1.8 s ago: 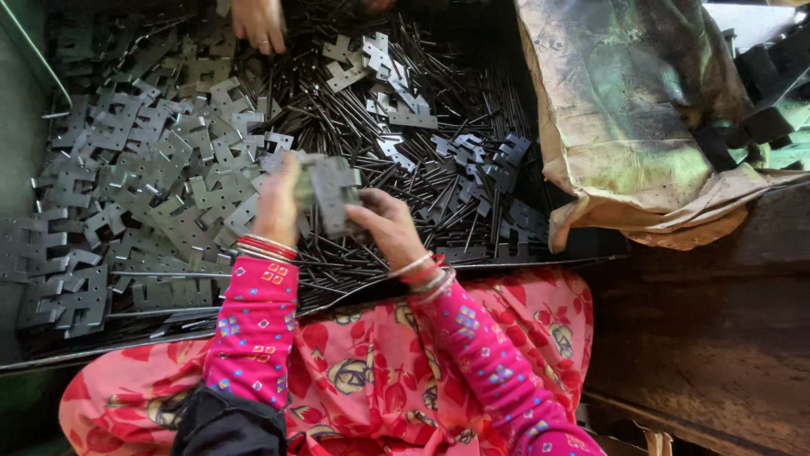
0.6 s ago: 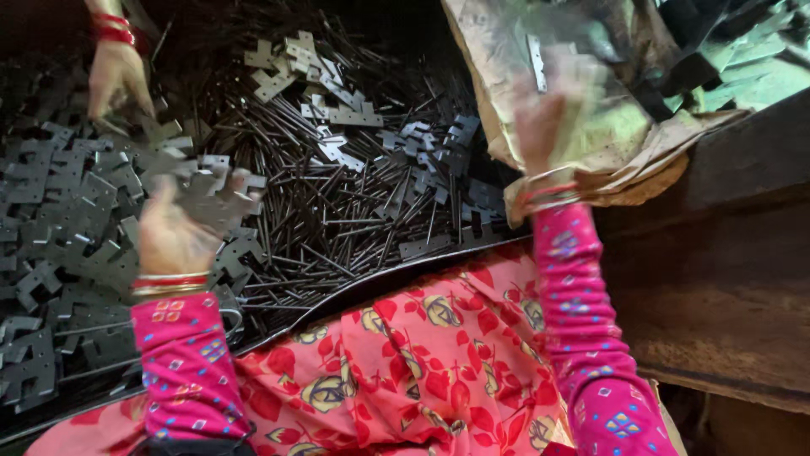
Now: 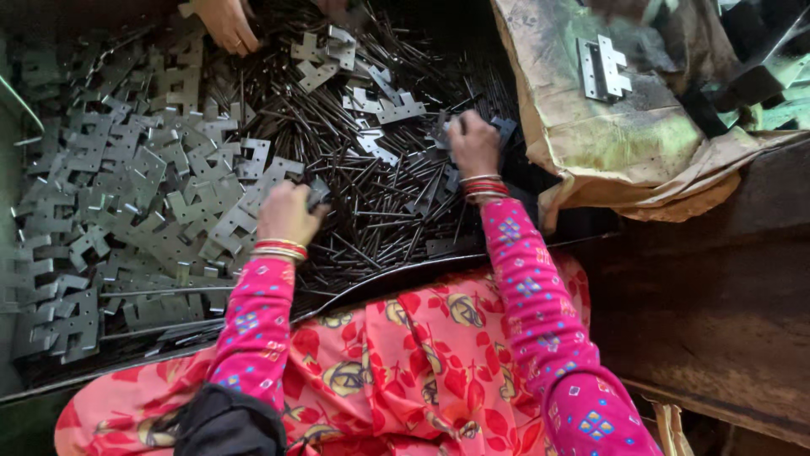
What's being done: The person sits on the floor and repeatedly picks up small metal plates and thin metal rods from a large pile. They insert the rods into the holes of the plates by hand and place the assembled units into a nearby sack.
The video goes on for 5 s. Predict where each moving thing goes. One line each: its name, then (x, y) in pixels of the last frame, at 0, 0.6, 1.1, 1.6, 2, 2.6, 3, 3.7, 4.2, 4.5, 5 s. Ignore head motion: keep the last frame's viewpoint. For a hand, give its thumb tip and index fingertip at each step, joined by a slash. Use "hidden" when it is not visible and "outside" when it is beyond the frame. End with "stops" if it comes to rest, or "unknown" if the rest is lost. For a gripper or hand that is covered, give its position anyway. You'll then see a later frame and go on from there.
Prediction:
notched metal hinge plate: (314, 193) (283, 204) (313, 207) (354, 212) (571, 76) (606, 73) (606, 73) hidden hidden hidden hidden
tabbed metal hinge plate: (445, 132) (403, 198) (355, 178) (362, 210) (580, 74) (614, 74) (614, 74) hidden hidden hidden hidden
notched metal hinge plate: hidden hidden hidden (285, 180) (280, 165) (240, 180) (336, 195) (270, 196) (284, 200) (330, 204) (615, 84)
tabbed metal hinge plate: hidden hidden hidden hidden hidden hidden hidden (406, 175) (329, 215) (338, 202) (623, 83)
left hand: (321, 207)/(301, 199) (284, 176)/(306, 179) (298, 174)/(331, 180) (282, 201)/(259, 185) (274, 173)/(264, 168) (238, 175)/(256, 164) (354, 203)/(328, 200) (275, 175)/(289, 173) (277, 170)/(305, 172) (274, 169)/(290, 171) (299, 196)/(276, 177)
right hand: (453, 122)/(460, 126) (408, 179)/(415, 158) (348, 180)/(354, 169) (371, 215)/(367, 207) (575, 72)/(573, 62) (441, 152)/(453, 141) (461, 155)/(464, 153) (434, 188)/(427, 178) (330, 229)/(333, 201) (352, 211)/(345, 201) (640, 85)/(656, 79)

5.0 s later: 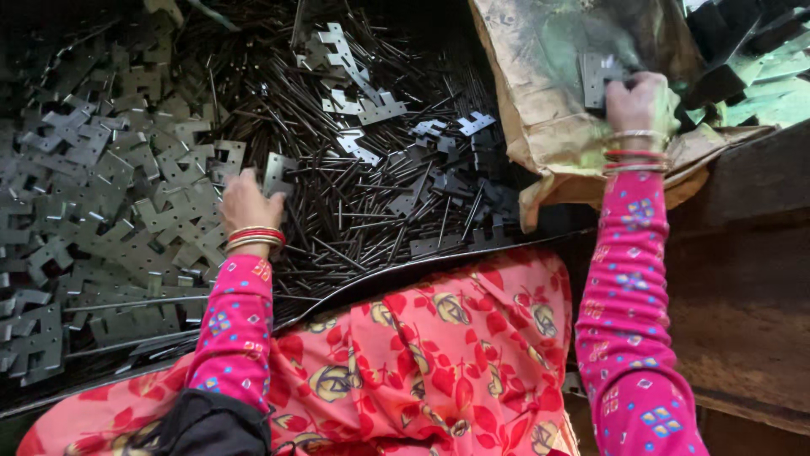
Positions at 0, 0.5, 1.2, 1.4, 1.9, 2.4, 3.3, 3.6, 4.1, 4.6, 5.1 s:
notched metal hinge plate: (277, 175) (246, 179) (339, 204) (344, 209) (253, 198) (293, 204) (602, 92) (602, 92) (602, 92) (602, 92) hidden
tabbed metal hinge plate: hidden hidden (421, 185) (402, 201) (392, 176) (309, 208) (609, 92) (609, 92) (609, 92) (609, 92) hidden
notched metal hinge plate: hidden hidden hidden hidden hidden hidden (245, 212) (171, 201) (300, 207) (215, 179) (299, 216)
tabbed metal hinge plate: hidden hidden hidden hidden hidden hidden hidden hidden (430, 153) (376, 221) (329, 188)
left hand: (281, 193)/(257, 173) (221, 163)/(265, 159) (347, 226)/(327, 211) (338, 231)/(326, 219) (261, 169)/(277, 169) (281, 177)/(316, 176) (246, 195)/(248, 186) (146, 181)/(175, 181) (312, 221)/(284, 217) (233, 185)/(246, 177) (289, 186)/(315, 185)
right hand: (621, 81)/(636, 75) (384, 210)/(390, 193) (432, 181)/(435, 165) (420, 205)/(422, 195) (410, 187)/(409, 181) (323, 228)/(329, 203) (487, 123)/(488, 112) (403, 160)/(389, 146) (423, 161)/(426, 152) (384, 222)/(388, 202) (328, 192)/(343, 183)

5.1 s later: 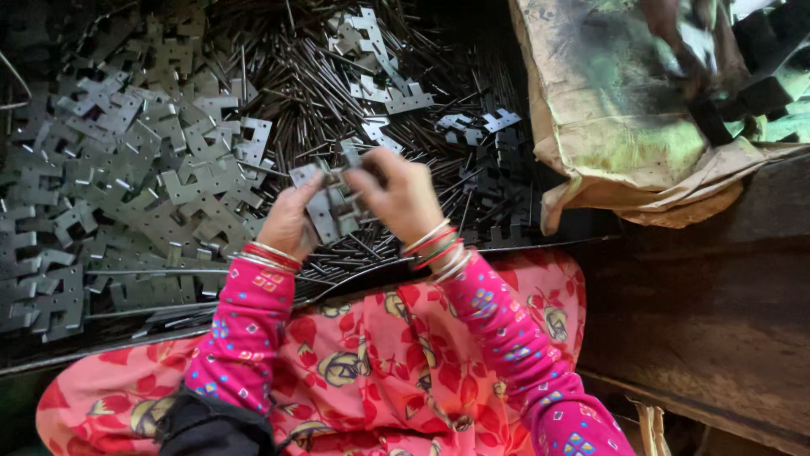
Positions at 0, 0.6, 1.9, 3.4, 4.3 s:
notched metal hinge plate: (318, 203) (345, 209) (620, 66) hidden hidden
tabbed metal hinge plate: (351, 177) (352, 206) (628, 65) hidden hidden
notched metal hinge plate: hidden hidden (192, 169) (317, 209) (612, 47)
tabbed metal hinge plate: hidden hidden (411, 219) (332, 211) (621, 48)
left hand: (311, 172)/(336, 173) (272, 168)/(270, 165) (200, 171)/(201, 146) (301, 177)/(335, 181) (236, 180)/(211, 181)
right hand: (350, 181)/(365, 173) (361, 219)/(361, 209) (422, 221)/(403, 200) (356, 218)/(363, 194) (615, 45)/(635, 33)

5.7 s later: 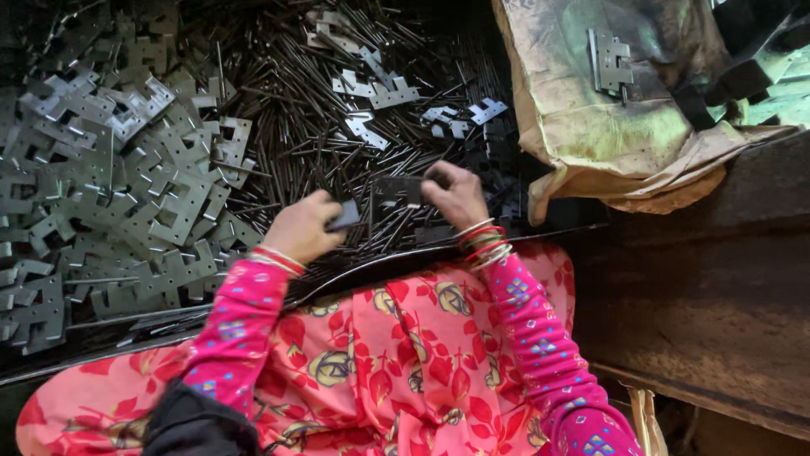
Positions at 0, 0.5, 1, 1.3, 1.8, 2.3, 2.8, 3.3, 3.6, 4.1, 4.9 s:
notched metal hinge plate: (342, 215) (286, 205) (305, 198) (309, 198) (347, 212) (375, 191) (584, 60) (596, 82) hidden hidden hidden
tabbed metal hinge plate: (400, 190) (393, 149) (314, 186) (318, 197) (355, 208) (383, 188) (592, 60) (602, 82) hidden hidden hidden
notched metal hinge plate: hidden hidden hidden hidden (248, 242) (242, 245) (215, 179) (163, 189) (228, 179) (325, 224) (300, 224)
tabbed metal hinge plate: hidden hidden hidden hidden hidden hidden hidden hidden hidden (404, 191) (305, 214)
left hand: (342, 235)/(337, 220) (296, 195)/(308, 179) (277, 177)/(314, 178) (291, 182)/(317, 179) (235, 252)/(228, 240) (236, 260)/(239, 243) (207, 179)/(200, 178) (160, 193)/(158, 160) (250, 188)/(259, 190) (319, 244)/(311, 233) (277, 190)/(308, 191)
right hand: (425, 187)/(426, 185) (419, 179)/(426, 170) (317, 236)/(322, 224) (332, 212)/(337, 191) (355, 215)/(354, 205) (396, 195)/(394, 183) (610, 56)/(624, 48) (456, 167)/(471, 161) (461, 164)/(469, 158) (406, 202)/(414, 191) (308, 220)/(310, 185)

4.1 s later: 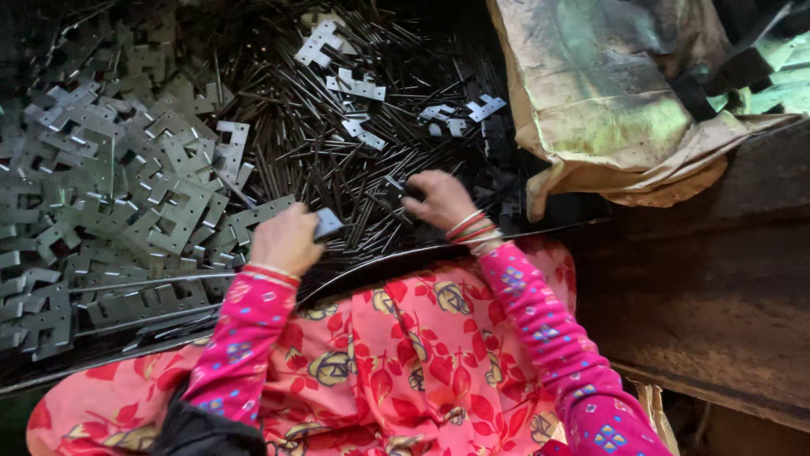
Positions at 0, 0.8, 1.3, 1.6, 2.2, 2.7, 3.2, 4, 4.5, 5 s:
notched metal hinge plate: (325, 224) (300, 225) (310, 216) (330, 203) (568, 45) (605, 50) (605, 50) hidden hidden hidden
tabbed metal hinge plate: (405, 190) (303, 216) (321, 212) (340, 200) (576, 44) (612, 51) (612, 51) hidden hidden hidden
notched metal hinge plate: hidden hidden (256, 217) (275, 211) (292, 225) (202, 186) (306, 193) (360, 204) (275, 203) (288, 209)
tabbed metal hinge plate: hidden hidden hidden hidden hidden hidden (433, 138) (419, 182) (384, 172) (305, 208)
left hand: (320, 245)/(312, 233) (276, 191)/(307, 192) (294, 192)/(333, 194) (270, 220)/(253, 196) (283, 238)/(271, 213) (184, 169)/(205, 179) (330, 201)/(317, 199) (356, 224)/(343, 215) (271, 184)/(292, 181) (279, 190)/(314, 182)
right hand: (407, 201)/(414, 190) (306, 222)/(308, 186) (334, 228)/(327, 217) (349, 214)/(346, 206) (586, 46)/(588, 40) (459, 126)/(461, 119) (445, 163)/(446, 150) (423, 186)/(439, 174) (393, 170)/(396, 168) (328, 224)/(330, 204)

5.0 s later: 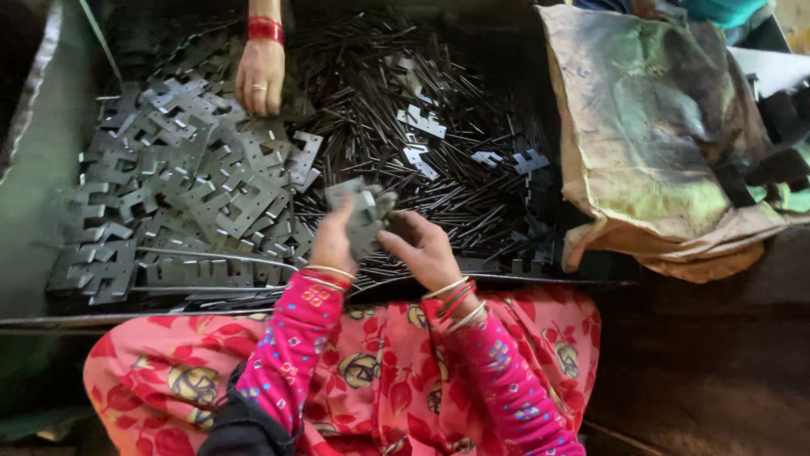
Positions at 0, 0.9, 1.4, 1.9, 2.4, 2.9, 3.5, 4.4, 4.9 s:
notched metal hinge plate: (354, 213) (659, 118) (688, 138) (688, 138) (688, 138) hidden hidden hidden hidden
tabbed metal hinge plate: (368, 215) (668, 120) (694, 140) (694, 140) (694, 140) hidden hidden hidden hidden
notched metal hinge plate: hidden (308, 173) (252, 154) (364, 205) (389, 235) (342, 221) (370, 227) (665, 99) (671, 129)
tabbed metal hinge plate: hidden hidden hidden (471, 263) (480, 251) (457, 212) (381, 232) (675, 101) (687, 129)
left hand: (346, 196)/(377, 196) (280, 177)/(272, 167) (248, 155)/(260, 143) (367, 214)/(371, 203) (391, 249)/(393, 230) (355, 200)/(370, 203) (365, 201)/(393, 206) (284, 205)/(273, 180) (269, 166)/(270, 156)
right hand: (385, 234)/(389, 218) (642, 139)/(647, 128) (500, 224)/(507, 217) (482, 280)/(477, 251) (479, 280)/(477, 256) (471, 207)/(473, 201) (387, 245)/(389, 223) (657, 112)/(672, 96) (490, 245)/(496, 231)

